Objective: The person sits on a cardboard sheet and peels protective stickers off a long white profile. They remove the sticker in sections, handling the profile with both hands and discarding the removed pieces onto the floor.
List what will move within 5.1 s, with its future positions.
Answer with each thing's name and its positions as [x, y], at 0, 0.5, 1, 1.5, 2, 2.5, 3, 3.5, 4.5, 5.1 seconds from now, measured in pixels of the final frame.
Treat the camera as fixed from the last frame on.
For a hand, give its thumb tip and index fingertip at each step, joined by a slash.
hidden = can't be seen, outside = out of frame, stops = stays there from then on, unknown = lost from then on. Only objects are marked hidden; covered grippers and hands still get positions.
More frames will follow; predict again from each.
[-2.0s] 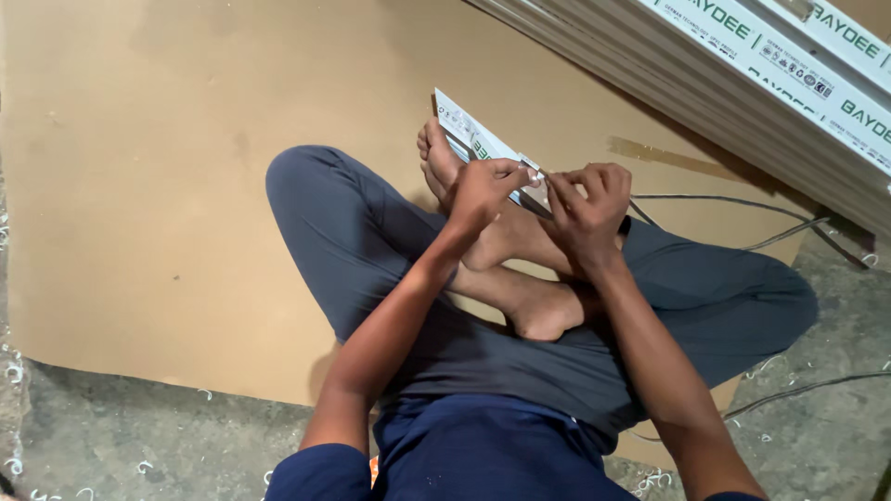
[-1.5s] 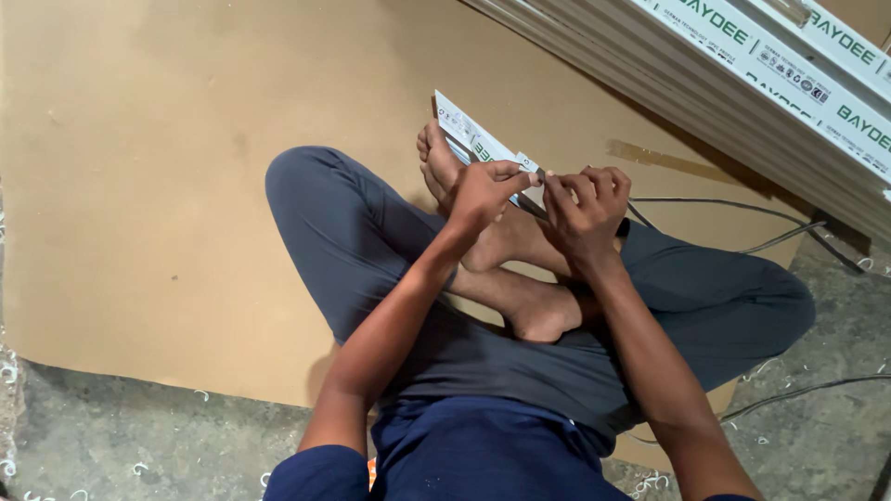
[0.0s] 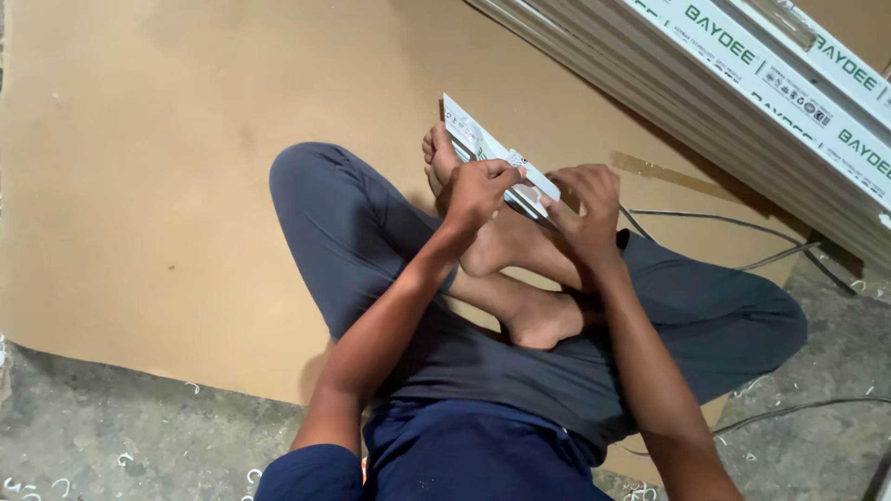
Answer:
printed protective sticker strip: [530, 173] [532, 166] [527, 173] [534, 164] [540, 149] [540, 132] [542, 132] [533, 129] [520, 123] [507, 126]
left hand: [524, 168]/[523, 186] [527, 170]/[531, 181] [525, 169]/[521, 184] [543, 181]/[529, 180] [540, 166]/[537, 174] [529, 152]/[523, 157] [527, 153]/[522, 155] [527, 148]/[521, 164] [523, 133]/[513, 157] [514, 127]/[505, 154]
right hand: [542, 201]/[553, 178] [542, 187]/[548, 178] [533, 190]/[536, 180] [549, 180]/[544, 183] [556, 166]/[544, 170] [549, 152]/[542, 156] [554, 153]/[544, 159] [546, 147]/[544, 149] [536, 145]/[540, 141] [520, 152]/[532, 134]

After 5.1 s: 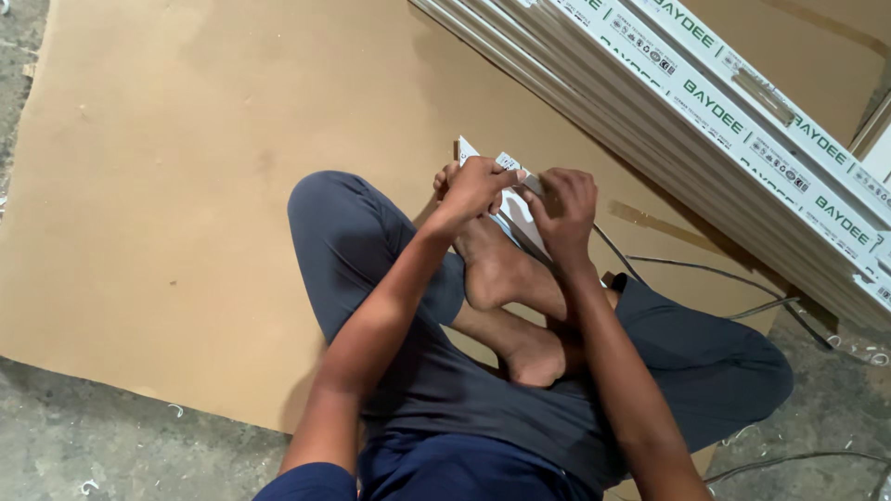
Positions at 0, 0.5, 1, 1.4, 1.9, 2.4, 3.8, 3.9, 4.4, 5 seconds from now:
left hand: [523, 171]/[512, 195] [527, 178]/[520, 192] [522, 175]/[513, 192] [515, 168]/[503, 189] [515, 173]/[508, 181] [506, 178]/[508, 184] [513, 172]/[510, 187] [514, 166]/[511, 182] [513, 168]/[514, 177] [497, 177]/[499, 167]
right hand: [528, 195]/[541, 179] [536, 185]/[537, 184] [531, 180]/[541, 177] [520, 187]/[527, 182] [527, 172]/[528, 171] [530, 174]/[517, 180] [523, 175]/[532, 171] [522, 175]/[529, 171] [515, 183]/[520, 166] [519, 176]/[519, 175]

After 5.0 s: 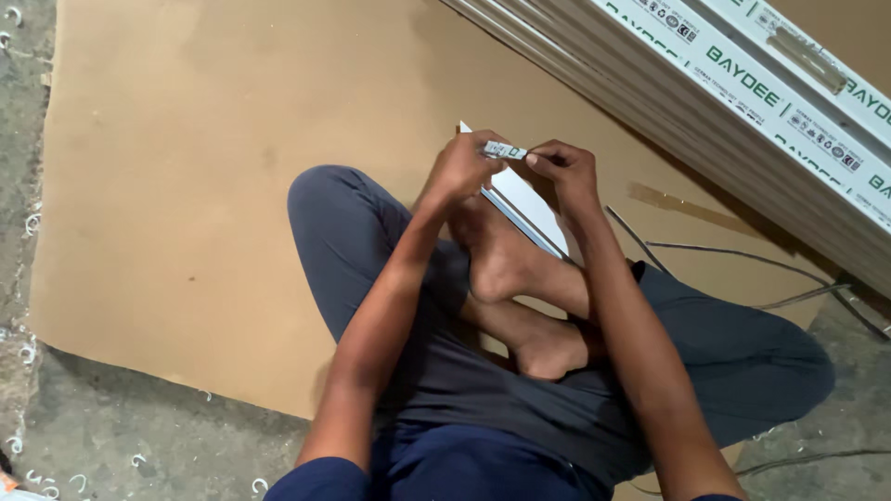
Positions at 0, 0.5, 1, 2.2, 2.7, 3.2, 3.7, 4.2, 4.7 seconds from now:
printed protective sticker strip: [507, 152] [504, 140] [497, 140] [491, 136] [484, 142] [481, 152] [492, 167] [511, 170] [510, 176]
left hand: [504, 163]/[506, 151] [500, 158]/[497, 151] [502, 138]/[487, 157] [497, 150]/[496, 135] [489, 148]/[488, 127] [459, 158]/[455, 131] [474, 174]/[471, 175] [496, 187]/[484, 182] [501, 203]/[489, 193]
right hand: [529, 159]/[529, 158] [527, 149]/[525, 149] [521, 153]/[521, 145] [514, 145]/[511, 148] [502, 157]/[506, 148] [513, 153]/[514, 147] [516, 167]/[516, 159] [523, 158]/[522, 142] [522, 154]/[519, 142]

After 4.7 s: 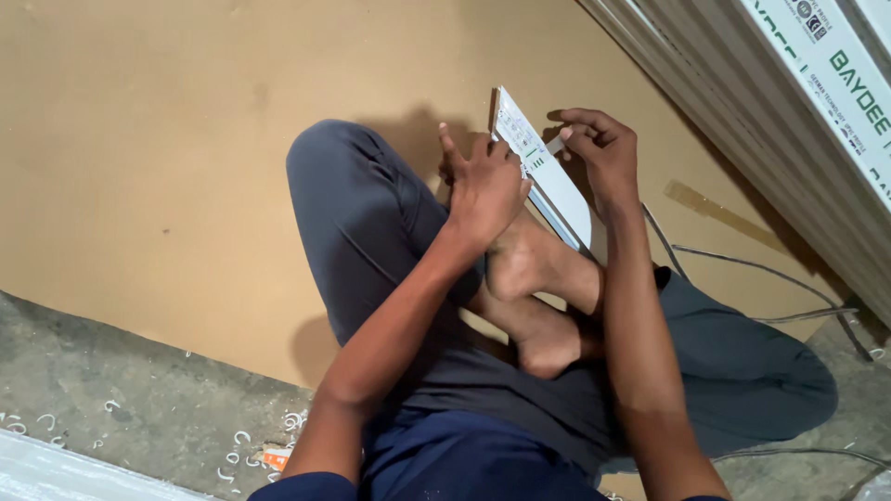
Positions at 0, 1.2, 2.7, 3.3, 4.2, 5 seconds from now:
left hand: [526, 184]/[513, 169] [512, 181]/[516, 179] [518, 177]/[501, 176] [506, 162]/[488, 166] [457, 123]/[445, 113] [452, 167]/[453, 154]
right hand: [561, 132]/[559, 116] [554, 145]/[557, 146] [525, 151]/[531, 91] [514, 146]/[521, 112] [520, 154]/[542, 134] [476, 235]/[481, 233]

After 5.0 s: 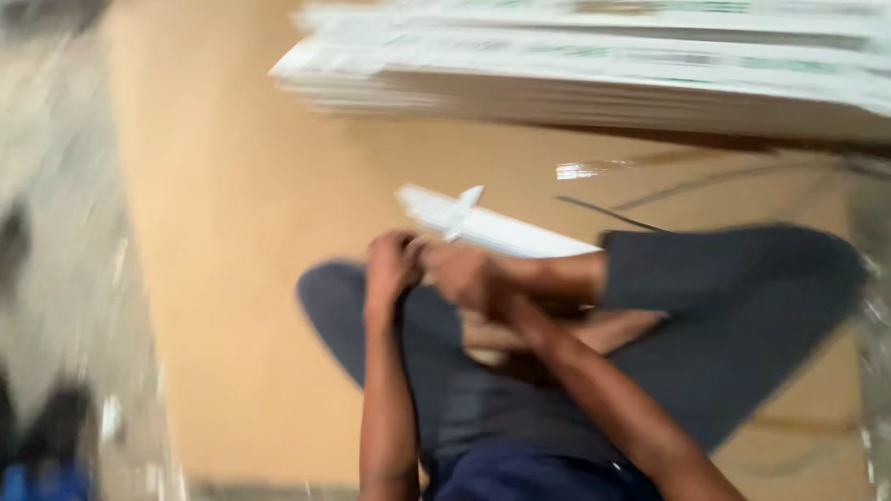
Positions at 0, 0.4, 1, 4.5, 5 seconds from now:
left hand: [418, 254]/[417, 246] [389, 334]/[378, 314] [414, 379]/[410, 353] [459, 371]/[410, 367] [460, 373]/[414, 368]
right hand: [433, 286]/[439, 283] [422, 307]/[425, 301] [425, 278]/[429, 265] [342, 240]/[352, 246] [333, 252]/[338, 258]

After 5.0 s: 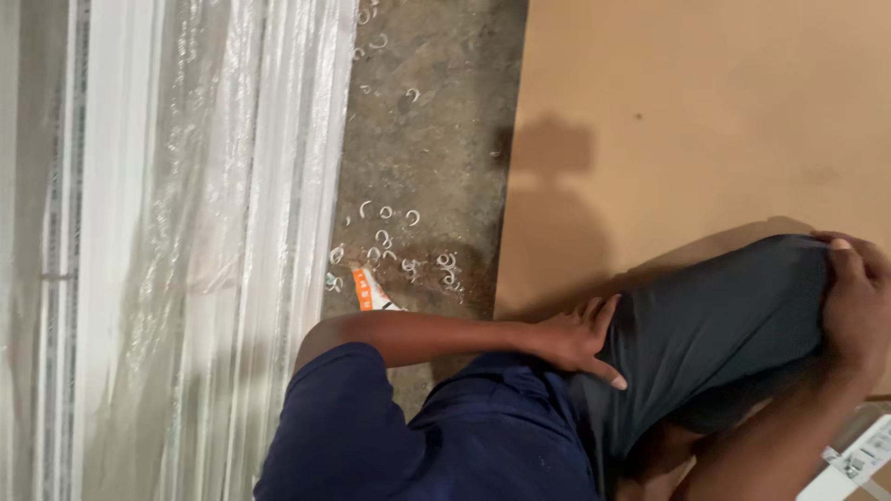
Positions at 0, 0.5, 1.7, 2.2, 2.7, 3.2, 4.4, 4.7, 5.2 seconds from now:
printed protective sticker strip: [852, 469] [852, 469] [852, 469] [852, 469] [852, 469] [852, 469] [839, 463] [833, 463] [844, 484]
small white plastic profile offcut: hidden hidden outside [847, 451] outside outside [864, 498] [849, 486] outside
left hand: [621, 385]/[611, 294] [632, 224]/[619, 162] outside [822, 464]/[865, 435] outside outside/[825, 495] [802, 465]/[832, 457] [796, 462]/[819, 457] [791, 463]/[814, 459]
right hand: [838, 253]/[815, 246] [870, 356]/[861, 315] [496, 269]/[539, 234] [548, 283]/[572, 265] outside outside [848, 484]/[880, 490] [833, 479]/[868, 486] outside

